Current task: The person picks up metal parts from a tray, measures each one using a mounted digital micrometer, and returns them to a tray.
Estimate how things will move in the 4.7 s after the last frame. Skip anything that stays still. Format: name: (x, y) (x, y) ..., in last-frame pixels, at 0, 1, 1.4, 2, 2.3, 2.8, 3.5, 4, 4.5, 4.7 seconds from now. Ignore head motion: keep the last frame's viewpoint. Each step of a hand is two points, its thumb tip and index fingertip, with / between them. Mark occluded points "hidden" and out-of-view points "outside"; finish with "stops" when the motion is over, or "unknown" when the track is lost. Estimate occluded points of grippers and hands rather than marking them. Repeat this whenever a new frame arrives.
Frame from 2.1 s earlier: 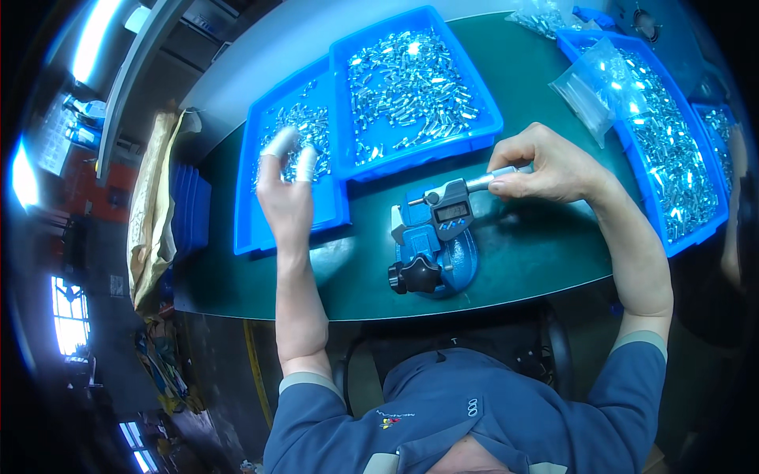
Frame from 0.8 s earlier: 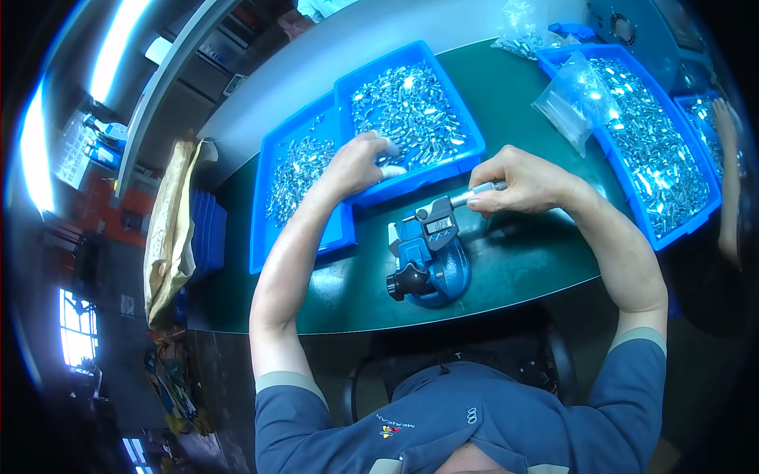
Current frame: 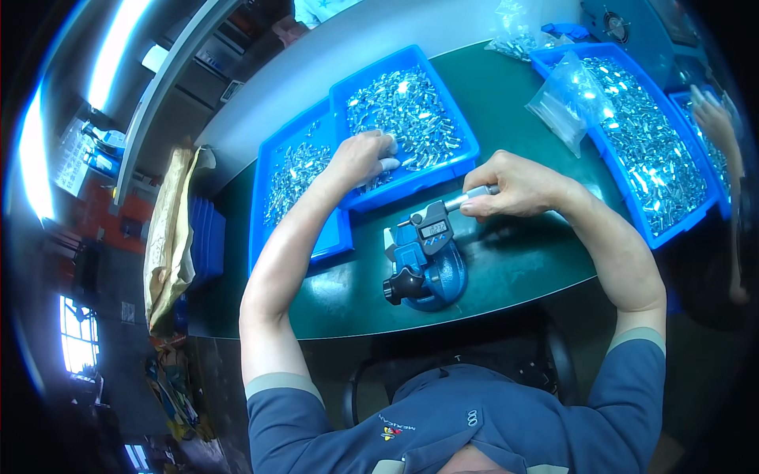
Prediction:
small shiny metal part: hidden hidden (386, 203) (395, 222) (394, 221) (393, 221) (394, 220) hidden hidden hidden
left hand: (395, 167)/(394, 151) (390, 160)/(390, 148) (380, 205)/(382, 181) (390, 224)/(393, 205) (391, 224)/(392, 205) (388, 223)/(393, 204) (389, 219)/(392, 204) (325, 180)/(315, 162) (386, 179)/(382, 165) (383, 172)/(380, 162)

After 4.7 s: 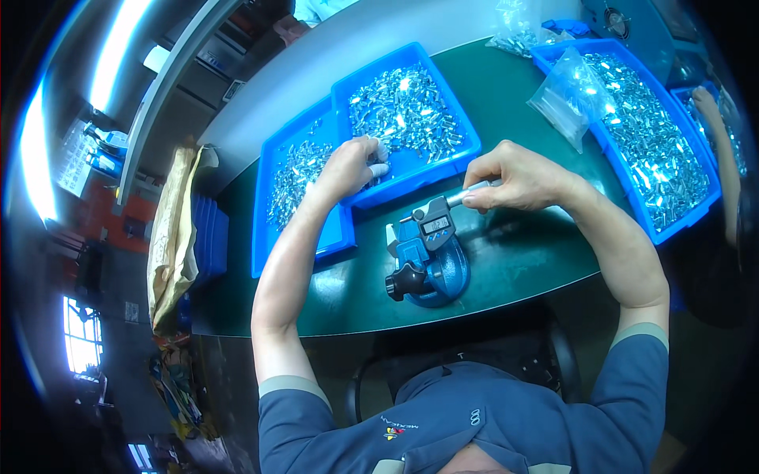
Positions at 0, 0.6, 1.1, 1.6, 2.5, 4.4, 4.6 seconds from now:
left hand: (385, 169)/(381, 159) (383, 207)/(390, 197) (389, 211)/(392, 200) (391, 212)/(394, 201) (388, 211)/(395, 198) (390, 218)/(394, 203) (387, 218)/(394, 204)

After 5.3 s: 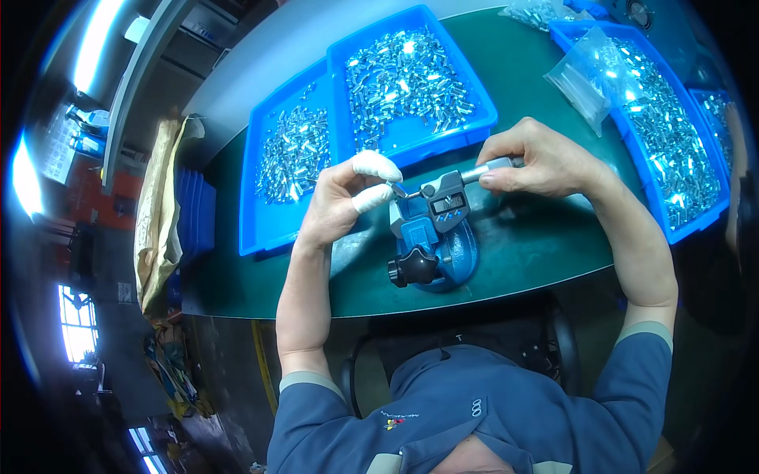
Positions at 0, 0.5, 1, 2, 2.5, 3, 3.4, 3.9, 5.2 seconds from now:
left hand: (392, 194)/(395, 175) (390, 190)/(398, 174) (392, 189)/(400, 173) (394, 189)/(401, 167) (396, 188)/(400, 169) (395, 188)/(401, 169) (396, 189)/(401, 169) (389, 180)/(394, 161) (368, 138)/(365, 127)

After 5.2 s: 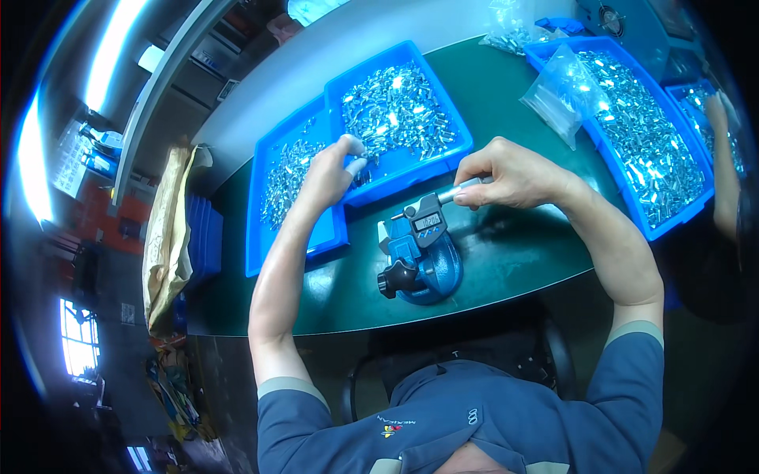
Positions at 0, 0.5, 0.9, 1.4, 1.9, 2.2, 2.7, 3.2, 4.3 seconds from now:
small shiny metal part: hidden (369, 197) (381, 205) (386, 212) (389, 211) (387, 211) (388, 210) (388, 210) hidden
left hand: (363, 168)/(360, 158) (366, 201)/(361, 183) (375, 208)/(383, 192) (382, 214)/(391, 199) (384, 214)/(394, 199) (380, 205)/(390, 187) (383, 209)/(391, 191) (385, 210)/(391, 192) (370, 178)/(367, 170)

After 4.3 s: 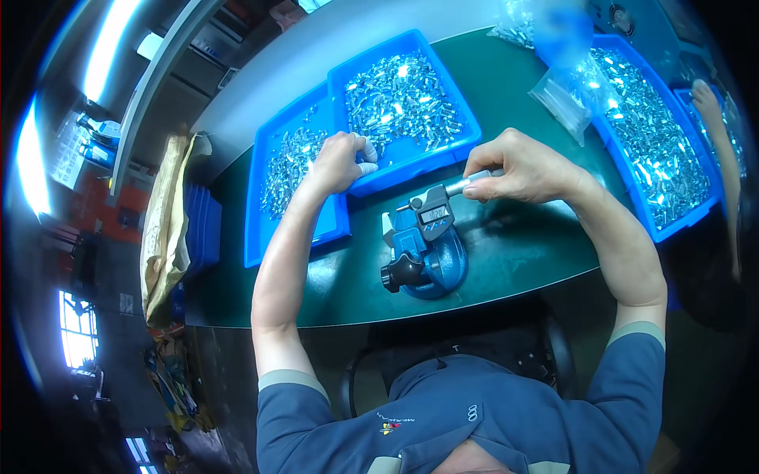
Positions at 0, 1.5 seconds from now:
left hand: (374, 169)/(371, 160) (379, 196)/(388, 180)

